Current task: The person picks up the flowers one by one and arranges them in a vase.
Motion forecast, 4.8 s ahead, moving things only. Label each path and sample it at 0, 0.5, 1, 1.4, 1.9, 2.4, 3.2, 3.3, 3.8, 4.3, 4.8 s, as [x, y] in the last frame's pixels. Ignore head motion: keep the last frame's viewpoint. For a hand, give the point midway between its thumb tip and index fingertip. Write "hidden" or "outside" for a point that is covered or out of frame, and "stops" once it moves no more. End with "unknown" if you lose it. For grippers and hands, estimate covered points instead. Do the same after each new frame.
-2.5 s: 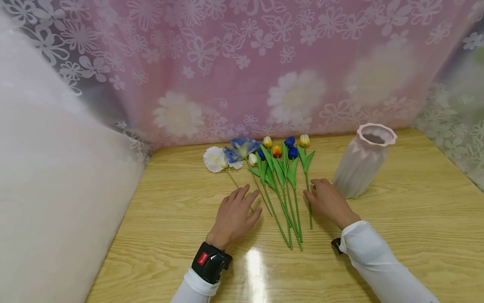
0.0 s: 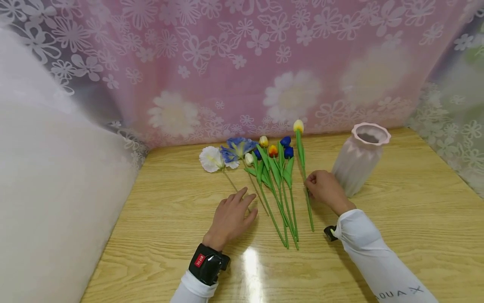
pale yellow tulip: [303, 167] [304, 160] [306, 154] [308, 150] [312, 145] [323, 134] [365, 107] [370, 104] [412, 86] [469, 67] outside
left hand: [259, 202] [259, 200] [259, 201] [259, 201] [260, 200] [267, 197] [281, 192] [282, 192] [288, 188] [293, 185] [294, 186]
right hand: [309, 183] [310, 178] [310, 173] [311, 170] [313, 166] [321, 158] [352, 136] [355, 133] [384, 116] [425, 93] [440, 92]

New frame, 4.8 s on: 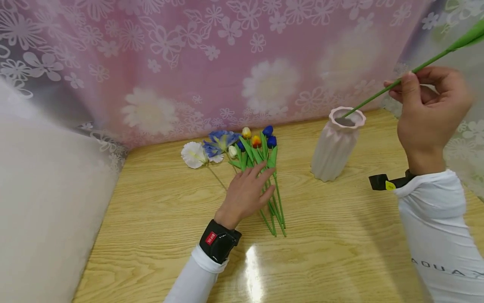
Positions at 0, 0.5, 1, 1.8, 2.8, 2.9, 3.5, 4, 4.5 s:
pale yellow tulip: [451, 48] [409, 74] [373, 93] [368, 103] [335, 128] stops
left hand: [277, 177] [277, 183] [275, 186] [271, 189] [265, 192] [263, 192] [255, 193] [252, 195] [250, 194]
right hand: [411, 74] [384, 97] [364, 112] [362, 122] [337, 146] [328, 151] [292, 172] [281, 181] [272, 182]

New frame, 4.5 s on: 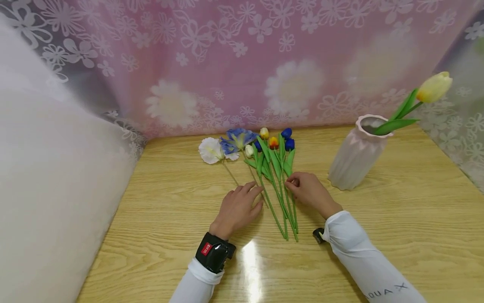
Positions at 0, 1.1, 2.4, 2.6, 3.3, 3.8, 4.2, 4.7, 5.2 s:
dark blue tulip: [282, 167] [282, 167] [301, 137] [310, 131] [350, 109] [381, 94] [406, 82] [451, 52] [475, 37]
left hand: [266, 194] [262, 197] [265, 193] [267, 192] [273, 189] [279, 188] [282, 186] [285, 184] [290, 179]
right hand: [289, 184] [288, 187] [301, 160] [307, 156] [339, 138] [361, 126] [382, 113] [414, 85] [432, 69]

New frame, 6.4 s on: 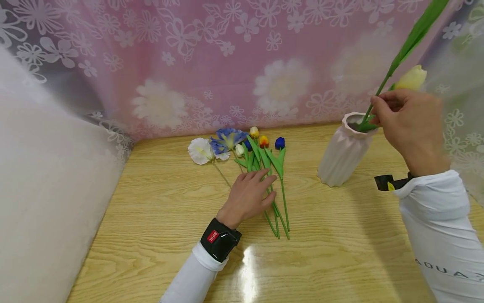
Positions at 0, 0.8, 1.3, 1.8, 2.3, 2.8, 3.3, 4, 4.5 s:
dark blue tulip: [390, 73] [361, 116] stops
left hand: [278, 184] [276, 187] [272, 188] [268, 188] [264, 189] [255, 190] unknown
right hand: [375, 102] [373, 107] [369, 99] [334, 126] [295, 164] [288, 177] [288, 181] [287, 188] [287, 187]

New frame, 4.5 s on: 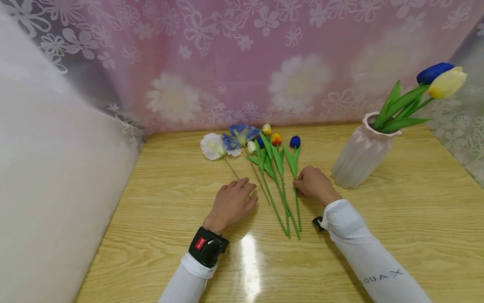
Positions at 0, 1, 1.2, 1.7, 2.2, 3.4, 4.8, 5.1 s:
dark blue tulip: [295, 176] [305, 161] [310, 155] [325, 142] [351, 126] [467, 66] [428, 92] [390, 121]
left hand: [259, 191] [267, 187] [270, 185] [278, 181] [288, 182] [312, 174] [306, 181] [306, 182]
right hand: [300, 187] [308, 168] [311, 164] [325, 152] [350, 138] [453, 78] [416, 109] [417, 111]

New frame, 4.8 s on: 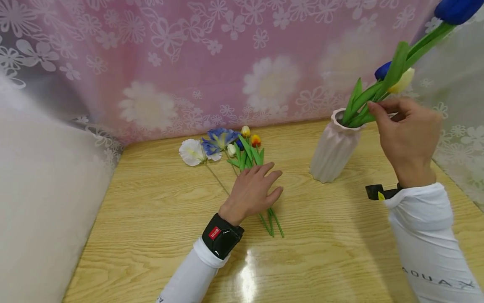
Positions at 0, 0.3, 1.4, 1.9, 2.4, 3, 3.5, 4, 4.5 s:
dark blue tulip: [386, 88] [356, 117] stops
left hand: [284, 180] [283, 181] [265, 185] [256, 187] [245, 187] [237, 190] stops
right hand: [375, 104] [376, 106] [314, 149] [291, 161] [275, 170] [260, 170] [255, 171] [257, 170] [259, 166]

